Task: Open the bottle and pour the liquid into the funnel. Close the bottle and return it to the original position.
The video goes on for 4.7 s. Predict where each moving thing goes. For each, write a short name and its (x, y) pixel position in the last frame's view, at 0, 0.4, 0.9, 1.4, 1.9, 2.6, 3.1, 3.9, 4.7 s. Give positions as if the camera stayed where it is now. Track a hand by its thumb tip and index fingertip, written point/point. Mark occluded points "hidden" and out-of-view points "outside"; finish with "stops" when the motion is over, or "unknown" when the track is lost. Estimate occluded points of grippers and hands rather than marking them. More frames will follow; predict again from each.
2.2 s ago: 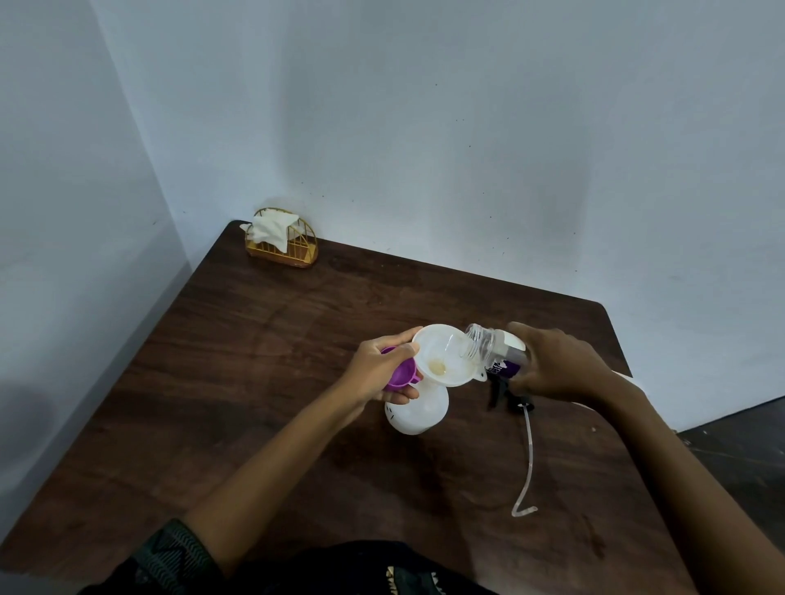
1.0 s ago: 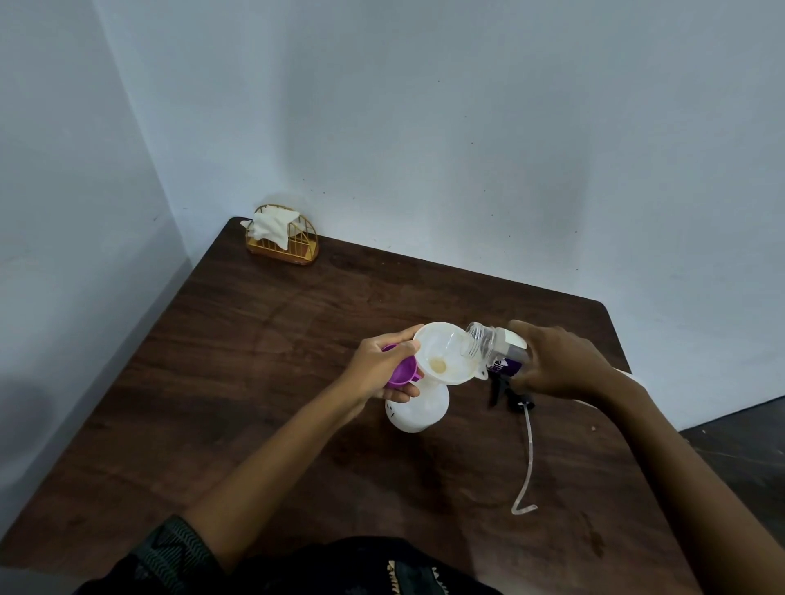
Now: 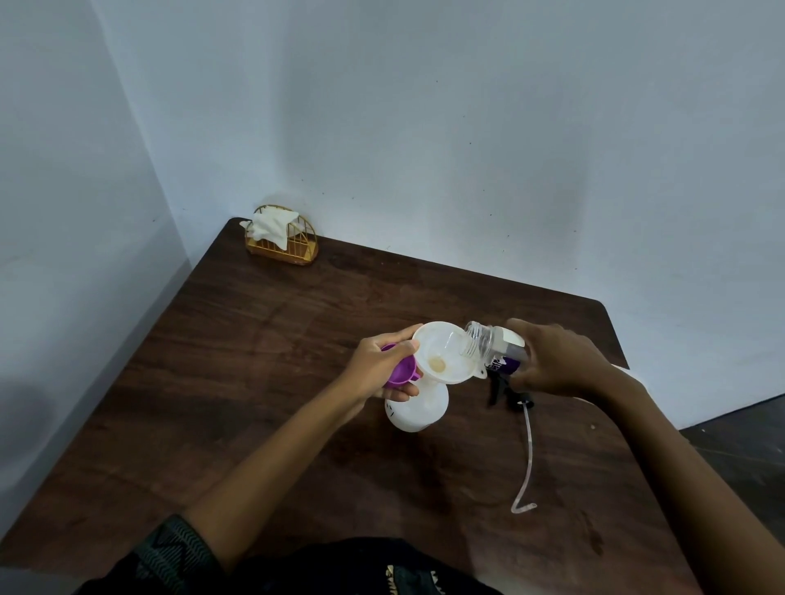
clear bottle with purple label: (549, 359) (550, 359) (552, 359) (551, 359) (552, 359) (551, 361) (529, 358) (592, 260) (482, 224)
purple bottle cap: (400, 367) (400, 366) (402, 368) (401, 368) (399, 369) (399, 368) (397, 366) (381, 277) (503, 128)
left hand: (417, 342)/(417, 323) (417, 342)/(417, 322) (418, 343)/(418, 323) (417, 343)/(417, 324) (418, 345)/(417, 324) (418, 343)/(418, 324) (418, 341)/(418, 321) (382, 255)/(385, 242) (525, 132)/(522, 99)
right hand: (508, 375)/(507, 345) (510, 374)/(510, 346) (512, 374)/(509, 344) (508, 372)/(506, 341) (508, 373)/(506, 341) (510, 376)/(512, 348) (506, 364)/(503, 338) (586, 240)/(589, 223) (452, 209)/(462, 177)

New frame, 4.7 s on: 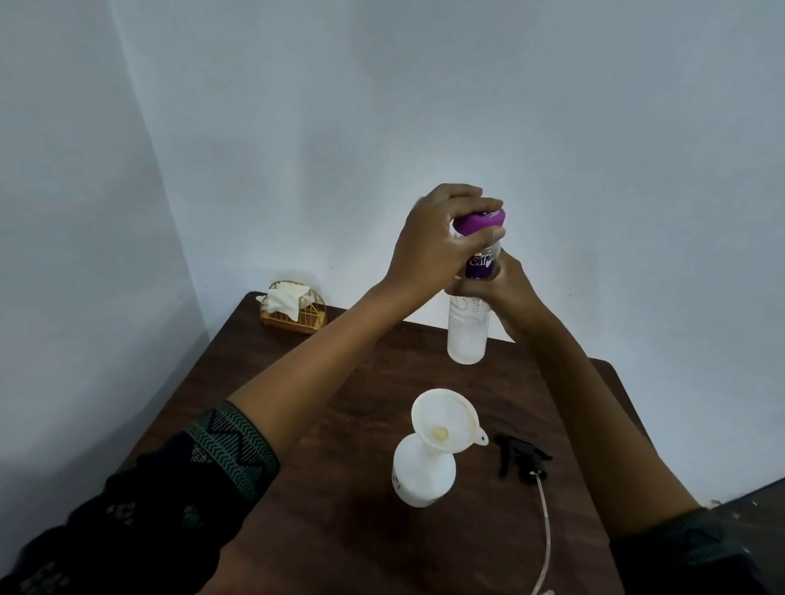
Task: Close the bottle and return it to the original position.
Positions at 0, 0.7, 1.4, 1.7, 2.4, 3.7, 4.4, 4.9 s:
clear bottle with purple label: (472, 298) (456, 297) (439, 288) (441, 293) (411, 289) (348, 294) (342, 290) (348, 294)
purple bottle cap: (480, 222) (462, 224) (447, 206) (454, 213) (417, 205) (362, 239) (348, 254) (353, 257)
left hand: (498, 225)/(493, 199) (484, 234)/(471, 209) (451, 221)/(445, 190) (437, 210)/(452, 203) (353, 168)/(368, 174) (289, 328)/(281, 312) (268, 422)/(277, 365) (269, 422)/(278, 365)
right hand: (443, 286)/(451, 257) (425, 285)/(441, 248) (412, 261)/(431, 230) (409, 278)/(429, 243) (380, 278)/(393, 246) (325, 271)/(356, 268) (328, 282)/(358, 270) (334, 310)/(375, 295)

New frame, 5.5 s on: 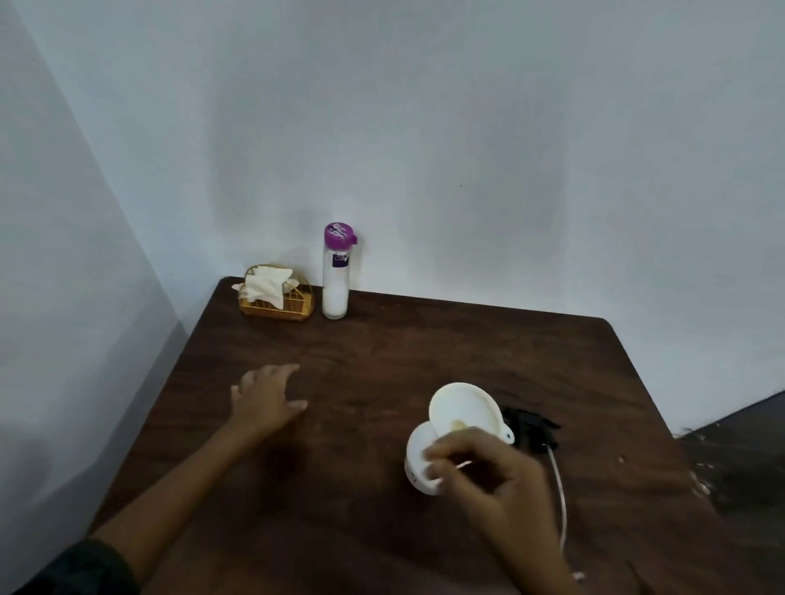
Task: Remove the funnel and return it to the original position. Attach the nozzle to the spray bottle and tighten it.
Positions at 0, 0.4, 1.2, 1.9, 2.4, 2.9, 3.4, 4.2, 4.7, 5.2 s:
white plastic funnel: (466, 415) (472, 420) (467, 412) (468, 415) (470, 409) (479, 384) (446, 331) (378, 311) (385, 313) (385, 313)
left hand: (308, 403)/(297, 363) (435, 400)/(440, 400) (431, 405)/(430, 409) (438, 410)/(434, 391) (441, 406)/(441, 388) (451, 375)/(450, 365) (413, 335)/(419, 311) (368, 325)/(355, 305) (365, 381)/(371, 373) (410, 428)/(418, 406)
right hand: (432, 465)/(427, 458) (524, 430)/(520, 424) (511, 421)/(506, 414) (508, 421)/(503, 412) (512, 414)/(506, 406) (522, 382)/(517, 375) (486, 335)/(480, 329) (403, 318)/(401, 316) (491, 370)/(488, 355) (537, 455)/(557, 443)

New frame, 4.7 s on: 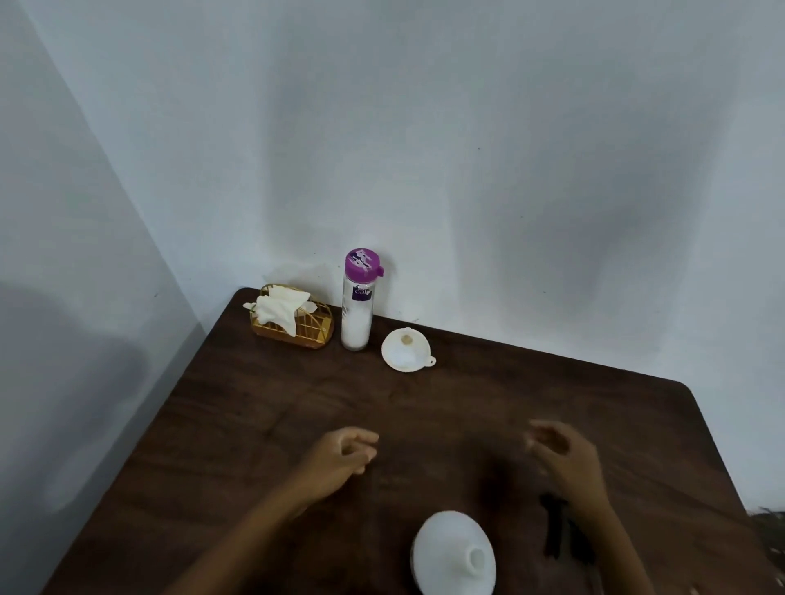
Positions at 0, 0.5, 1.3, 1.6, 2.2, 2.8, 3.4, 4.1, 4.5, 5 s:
black spray nozzle with tube: (565, 525) (581, 534) (664, 442) (753, 447) outside outside (636, 552) (492, 546) (475, 557) (471, 558)
left hand: (372, 447)/(381, 436) (417, 536)/(430, 506) (442, 561)/(449, 522) (479, 544)/(478, 521) (481, 545)/(475, 506) (483, 523)/(493, 513) (491, 539)/(493, 536) (479, 569)/(472, 526) (468, 568)/(475, 535) (466, 569)/(483, 535)
right hand: (530, 448)/(529, 429) (580, 571)/(607, 554) (648, 478)/(648, 441) (703, 462)/(710, 435) (733, 522)/(757, 507) outside/(727, 511) (597, 567)/(610, 527) (479, 574)/(485, 541) (466, 567)/(485, 565) (456, 551)/(497, 568)

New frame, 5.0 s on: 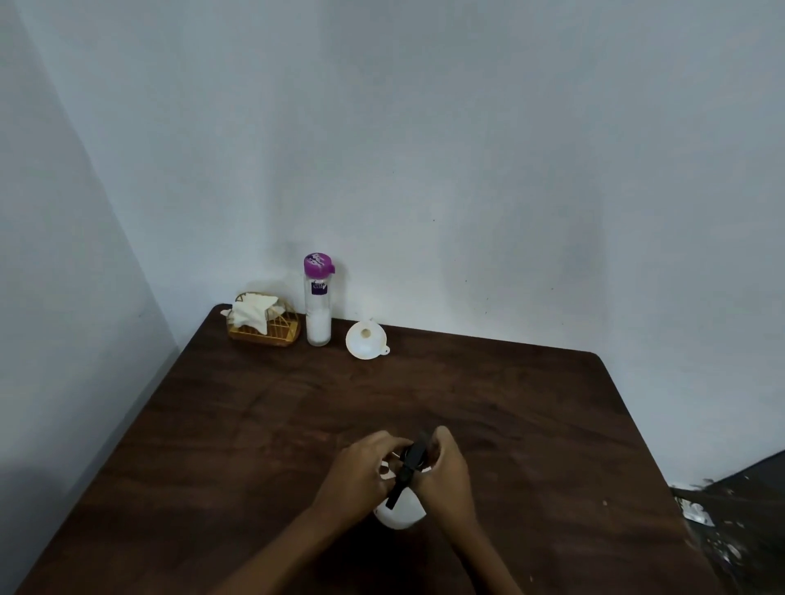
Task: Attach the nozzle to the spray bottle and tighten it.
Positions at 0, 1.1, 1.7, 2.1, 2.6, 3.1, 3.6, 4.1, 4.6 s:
black spray nozzle with tube: (411, 464) (413, 465) (413, 463) (408, 466) (407, 465) (406, 464) (407, 464) (409, 461) (442, 441)
left hand: (407, 470)/(419, 443) (413, 474)/(417, 449) (416, 474)/(418, 455) (406, 476)/(414, 456) (405, 473)/(413, 456) (411, 475)/(413, 457) (419, 475)/(413, 463) (415, 478)/(414, 462) (391, 506)/(399, 458)
right hand: (399, 459)/(428, 460) (404, 475)/(406, 446) (401, 475)/(410, 436) (395, 469)/(420, 460) (396, 470)/(417, 462) (402, 477)/(412, 457) (407, 478)/(412, 462) (402, 479)/(411, 458) (425, 458)/(444, 448)

